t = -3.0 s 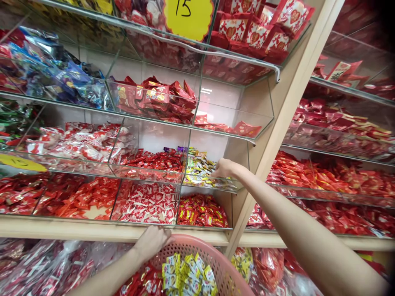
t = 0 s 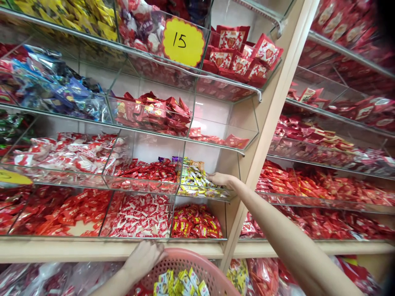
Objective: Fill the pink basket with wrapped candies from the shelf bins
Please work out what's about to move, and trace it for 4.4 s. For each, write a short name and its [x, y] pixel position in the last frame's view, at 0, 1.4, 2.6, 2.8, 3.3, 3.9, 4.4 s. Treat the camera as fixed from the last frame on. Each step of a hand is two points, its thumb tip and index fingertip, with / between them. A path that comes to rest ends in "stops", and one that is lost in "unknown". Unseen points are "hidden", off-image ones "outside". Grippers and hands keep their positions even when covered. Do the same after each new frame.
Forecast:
pink perforated plastic basket: [176, 285] [179, 292] stops
right hand: [206, 177]/[207, 181] [219, 188]/[221, 186] [207, 184]/[208, 182] [208, 187]/[209, 186] [205, 182]/[213, 184] [206, 187]/[210, 185] [205, 193]/[209, 187]

